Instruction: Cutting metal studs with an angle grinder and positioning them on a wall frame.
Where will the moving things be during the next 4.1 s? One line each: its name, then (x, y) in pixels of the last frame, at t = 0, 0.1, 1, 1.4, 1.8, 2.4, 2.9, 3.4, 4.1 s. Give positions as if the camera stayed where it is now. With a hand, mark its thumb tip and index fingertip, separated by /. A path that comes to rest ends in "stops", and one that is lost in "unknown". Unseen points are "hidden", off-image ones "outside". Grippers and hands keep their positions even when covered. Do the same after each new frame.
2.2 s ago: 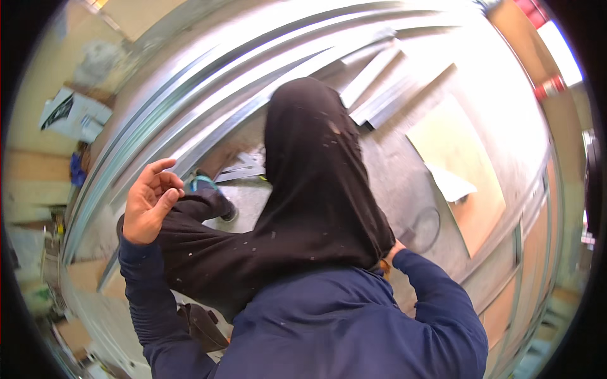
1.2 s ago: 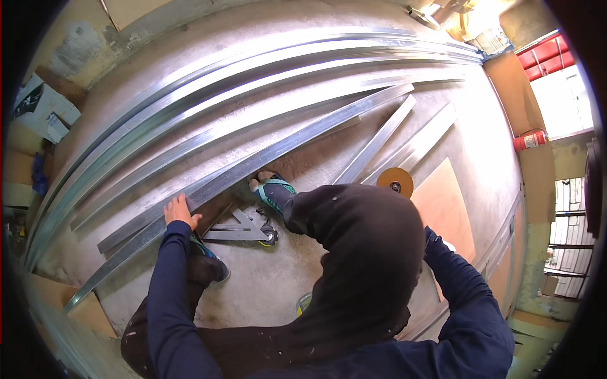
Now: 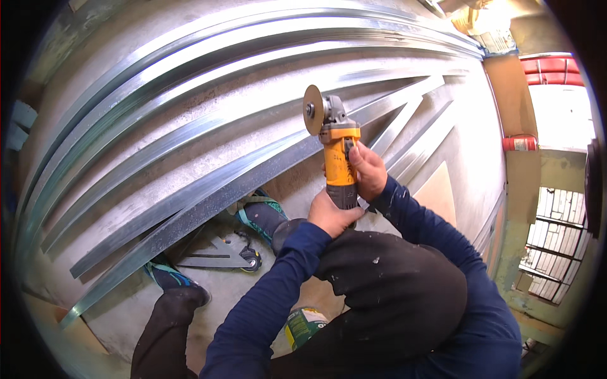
yellow angle grinder: (339, 154) (338, 156) (358, 173) (355, 180) (354, 181) (355, 181) (354, 181) (353, 175) (353, 174)
left hand: (361, 209)/(348, 195) (355, 211)/(345, 200) (190, 237)/(176, 212) (189, 228)/(177, 212) stops
right hand: (357, 145)/(335, 142) (357, 146)/(340, 143) (351, 180)/(352, 145) (348, 188)/(350, 153) (348, 190)/(349, 154) (348, 191)/(351, 155) (348, 191)/(350, 156) (345, 185)/(351, 150) (346, 184)/(348, 151)

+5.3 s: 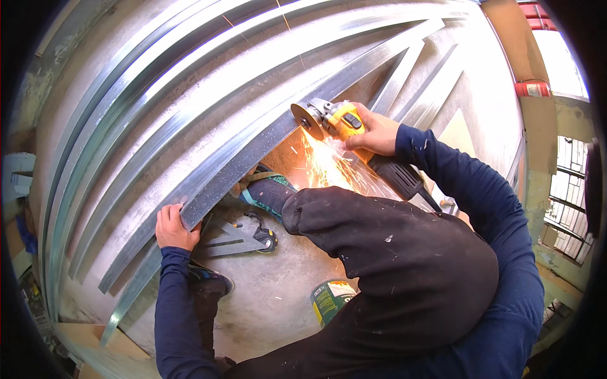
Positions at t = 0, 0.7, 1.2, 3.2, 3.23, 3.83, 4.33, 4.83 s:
yellow angle grinder: (354, 133) (353, 133) (352, 132) (348, 125) (349, 125) (344, 120) (357, 118) (356, 131)
left hand: (195, 220)/(181, 207) (195, 221)/(180, 207) (196, 221)/(180, 208) (195, 220)/(180, 207) (195, 220)/(180, 207) (193, 222)/(181, 203) (181, 222)/(174, 195) (200, 216)/(181, 202)
right hand: (347, 145)/(346, 111) (346, 146)/(345, 112) (344, 145)/(343, 109) (338, 137)/(341, 105) (338, 136)/(342, 105) (334, 132)/(337, 97) (349, 127)/(346, 92) (350, 145)/(345, 106)

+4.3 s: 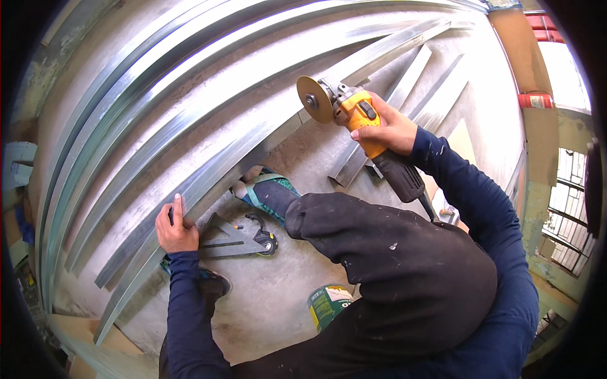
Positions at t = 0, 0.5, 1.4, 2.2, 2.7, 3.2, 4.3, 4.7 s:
yellow angle grinder: (364, 126) (362, 140) (357, 138) (353, 134) (353, 134) (352, 129) stops
left hand: (182, 222)/(176, 195) (201, 217)/(183, 202) stops
right hand: (356, 135)/(354, 99) (356, 153)/(352, 113) (350, 151)/(349, 114) (346, 147)/(344, 110) (345, 147)/(344, 114) (342, 144)/(344, 109) (339, 137)/(341, 102) (340, 139)/(340, 106)

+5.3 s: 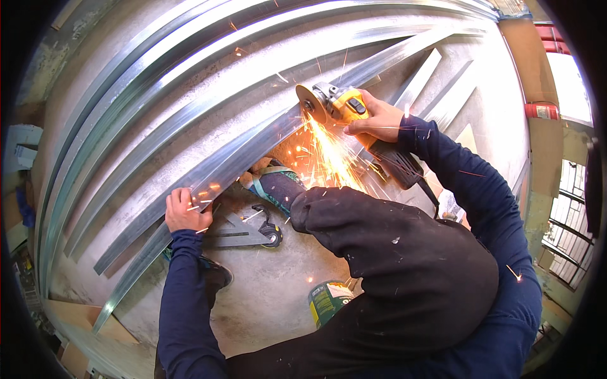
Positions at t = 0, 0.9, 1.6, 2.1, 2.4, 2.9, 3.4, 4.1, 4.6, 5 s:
long galvanized metal stud: (258, 143) (263, 141) (261, 129) (263, 131) (260, 131) (258, 132) stops
left hand: (206, 203)/(190, 192) (204, 202)/(196, 171) (208, 193)/(192, 179) (205, 194)/(193, 181) stops
right hand: (347, 129)/(348, 99) (357, 122)/(358, 93) (357, 138)/(356, 106) (355, 142)/(355, 108) (354, 142)/(353, 108) (352, 137)/(351, 102) (354, 130)/(354, 95) (352, 131)/(352, 97) (353, 135)/(354, 102) (350, 129)/(350, 94)

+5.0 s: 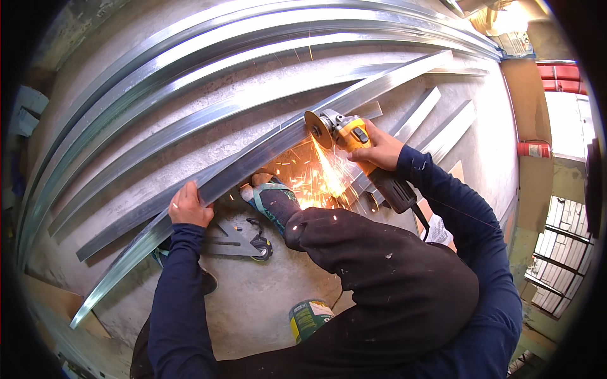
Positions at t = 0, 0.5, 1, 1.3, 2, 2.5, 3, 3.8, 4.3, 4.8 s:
yellow angle grinder: (359, 147) (360, 150) (359, 145) (361, 146) (359, 144) (357, 141) (356, 139) (370, 152) (369, 156) (367, 156)
left hand: (206, 197)/(196, 187) (205, 195)/(196, 187) (205, 195)/(197, 187) (207, 196)/(198, 187) (206, 196)/(196, 188) (205, 197)/(196, 188) (203, 197)/(197, 186) (213, 204)/(201, 185) stops
right hand: (351, 156)/(354, 123) (351, 160)/(355, 127) (350, 155)/(353, 124) (351, 156)/(354, 124) (349, 154)/(351, 123) (348, 150)/(352, 119) (348, 150)/(352, 116) (363, 161)/(364, 130) (360, 166)/(362, 136) (359, 167)/(359, 136)

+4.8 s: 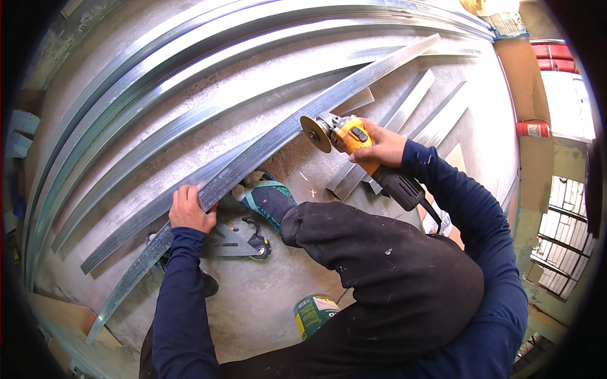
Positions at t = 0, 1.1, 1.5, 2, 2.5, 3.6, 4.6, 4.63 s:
yellow angle grinder: (360, 146) (357, 142) (356, 137) (354, 134) (356, 139) (350, 132) stops
right hand: (352, 158)/(351, 125) (348, 151)/(349, 122) (346, 149)/(349, 118) (345, 146)/(348, 116) (347, 149)/(347, 119) (344, 144)/(345, 114) stops

